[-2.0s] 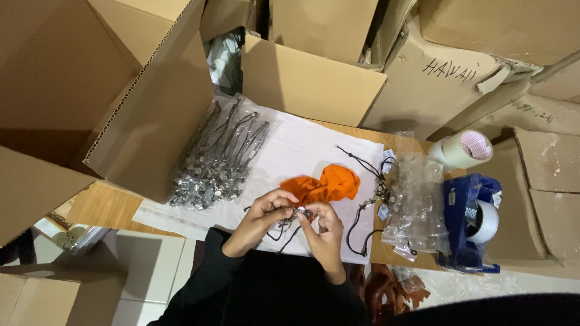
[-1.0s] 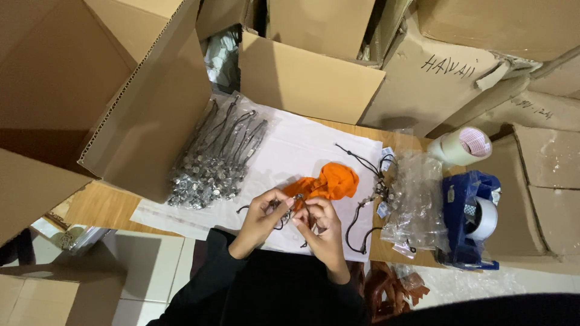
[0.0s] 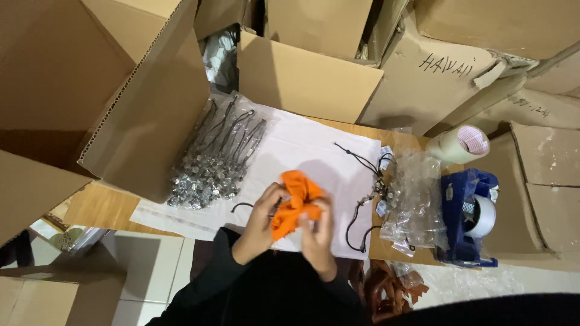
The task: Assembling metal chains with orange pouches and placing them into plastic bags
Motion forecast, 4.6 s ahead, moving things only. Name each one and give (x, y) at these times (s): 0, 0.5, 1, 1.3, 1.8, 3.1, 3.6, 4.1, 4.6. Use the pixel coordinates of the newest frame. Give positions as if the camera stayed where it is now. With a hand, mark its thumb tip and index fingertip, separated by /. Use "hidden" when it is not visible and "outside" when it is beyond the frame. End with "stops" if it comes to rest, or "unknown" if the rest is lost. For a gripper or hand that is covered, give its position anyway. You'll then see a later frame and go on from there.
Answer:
orange cloth: (295, 203) (299, 224) (320, 200) (331, 215) (291, 204) (331, 218) (303, 205) (308, 209) (291, 208)
black cord bracelet with metal beads: (275, 206) (271, 191) (262, 186) (243, 190) (250, 195) (249, 194) (276, 201) (279, 199) (266, 193)
left hand: (299, 218)/(297, 201) (268, 191)/(272, 189) (253, 184)/(256, 189) (234, 184)/(240, 190) (241, 189)/(246, 193) (242, 189)/(247, 198) (272, 199)/(277, 200) (275, 197)/(276, 198) (265, 193)/(266, 193)
right hand: (303, 211)/(305, 201) (313, 224)/(309, 218) (330, 211)/(333, 210) (344, 202)/(342, 208) (322, 206)/(316, 197) (360, 210)/(364, 208) (297, 202)/(292, 208) (291, 222)/(287, 207) (286, 213)/(284, 215)

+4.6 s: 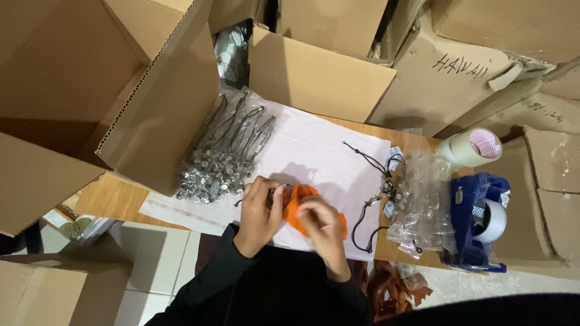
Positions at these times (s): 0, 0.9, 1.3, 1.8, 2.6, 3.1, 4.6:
orange cloth: (304, 206) (298, 209) (300, 231) (326, 240) (362, 211) (298, 224) (307, 216)
black cord bracelet with metal beads: (279, 190) (292, 197) (284, 194) (267, 187) (263, 192) (289, 199) (292, 204)
left hand: (279, 190)/(279, 190) (295, 198)/(295, 197) (279, 195)/(282, 194) (255, 186)/(258, 186) (264, 187)/(266, 191) (290, 197)/(295, 202) (302, 205)/(305, 193)
right hand: (298, 211)/(296, 213) (303, 205)/(311, 187) (316, 212)/(320, 203) (342, 219)/(341, 219) (383, 203)/(384, 196) (296, 202)/(303, 203) (318, 202)/(315, 196)

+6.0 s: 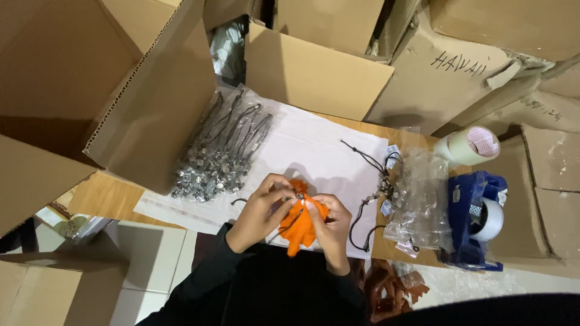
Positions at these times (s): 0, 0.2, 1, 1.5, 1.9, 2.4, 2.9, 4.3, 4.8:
orange cloth: (301, 220) (303, 218) (303, 215) (298, 209) (303, 215) (314, 207) (297, 212) (304, 212) (316, 205)
black cord bracelet with metal beads: (295, 197) (292, 197) (286, 206) (283, 206) (278, 206) (279, 206) (278, 207) (280, 208) (291, 206)
right hand: (307, 203)/(311, 199) (315, 202)/(317, 198) (309, 202)/(312, 202) (303, 206)/(303, 200) (301, 216)/(304, 203) (337, 198)/(338, 196) (296, 208)/(297, 203) (308, 205)/(309, 206) (342, 205)/(338, 198)

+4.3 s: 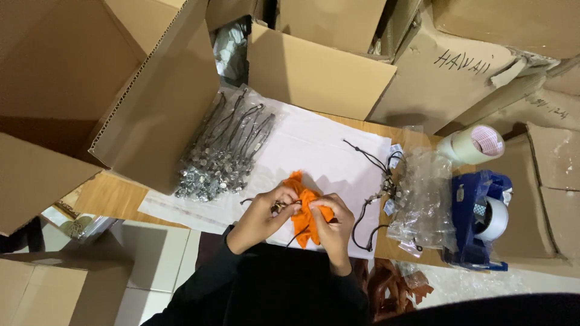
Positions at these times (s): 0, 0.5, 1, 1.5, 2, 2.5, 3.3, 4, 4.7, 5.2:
orange cloth: (306, 210) (319, 204) (305, 210) (304, 222) (300, 212) stops
right hand: (311, 204)/(311, 204) (345, 204)/(341, 197) (303, 210)/(309, 207) (316, 211)/(313, 209) (301, 211)/(303, 206) (304, 206)/(308, 208) (309, 203)/(315, 212) (309, 207)/(313, 202) (303, 208)/(311, 209) (304, 206)/(302, 203)

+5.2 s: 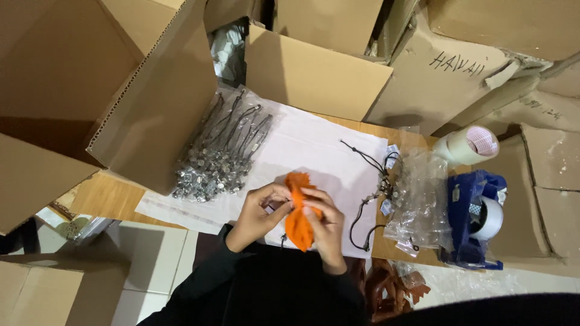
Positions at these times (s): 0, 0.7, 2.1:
left hand: (295, 205)/(294, 197) (297, 203)/(293, 201) (293, 204)/(276, 205)

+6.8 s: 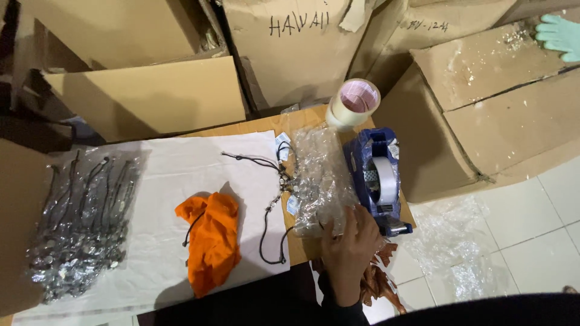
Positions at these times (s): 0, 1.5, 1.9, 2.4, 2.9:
small clear plastic bag: hidden (178, 221) (183, 222) (173, 222) (132, 245)
left hand: outside outside outside/(193, 314) outside (57, 254)/(65, 251)
right hand: (336, 220)/(348, 208) (198, 234)/(199, 233) (199, 235)/(201, 232) (198, 240)/(203, 234) (198, 248)/(202, 246)

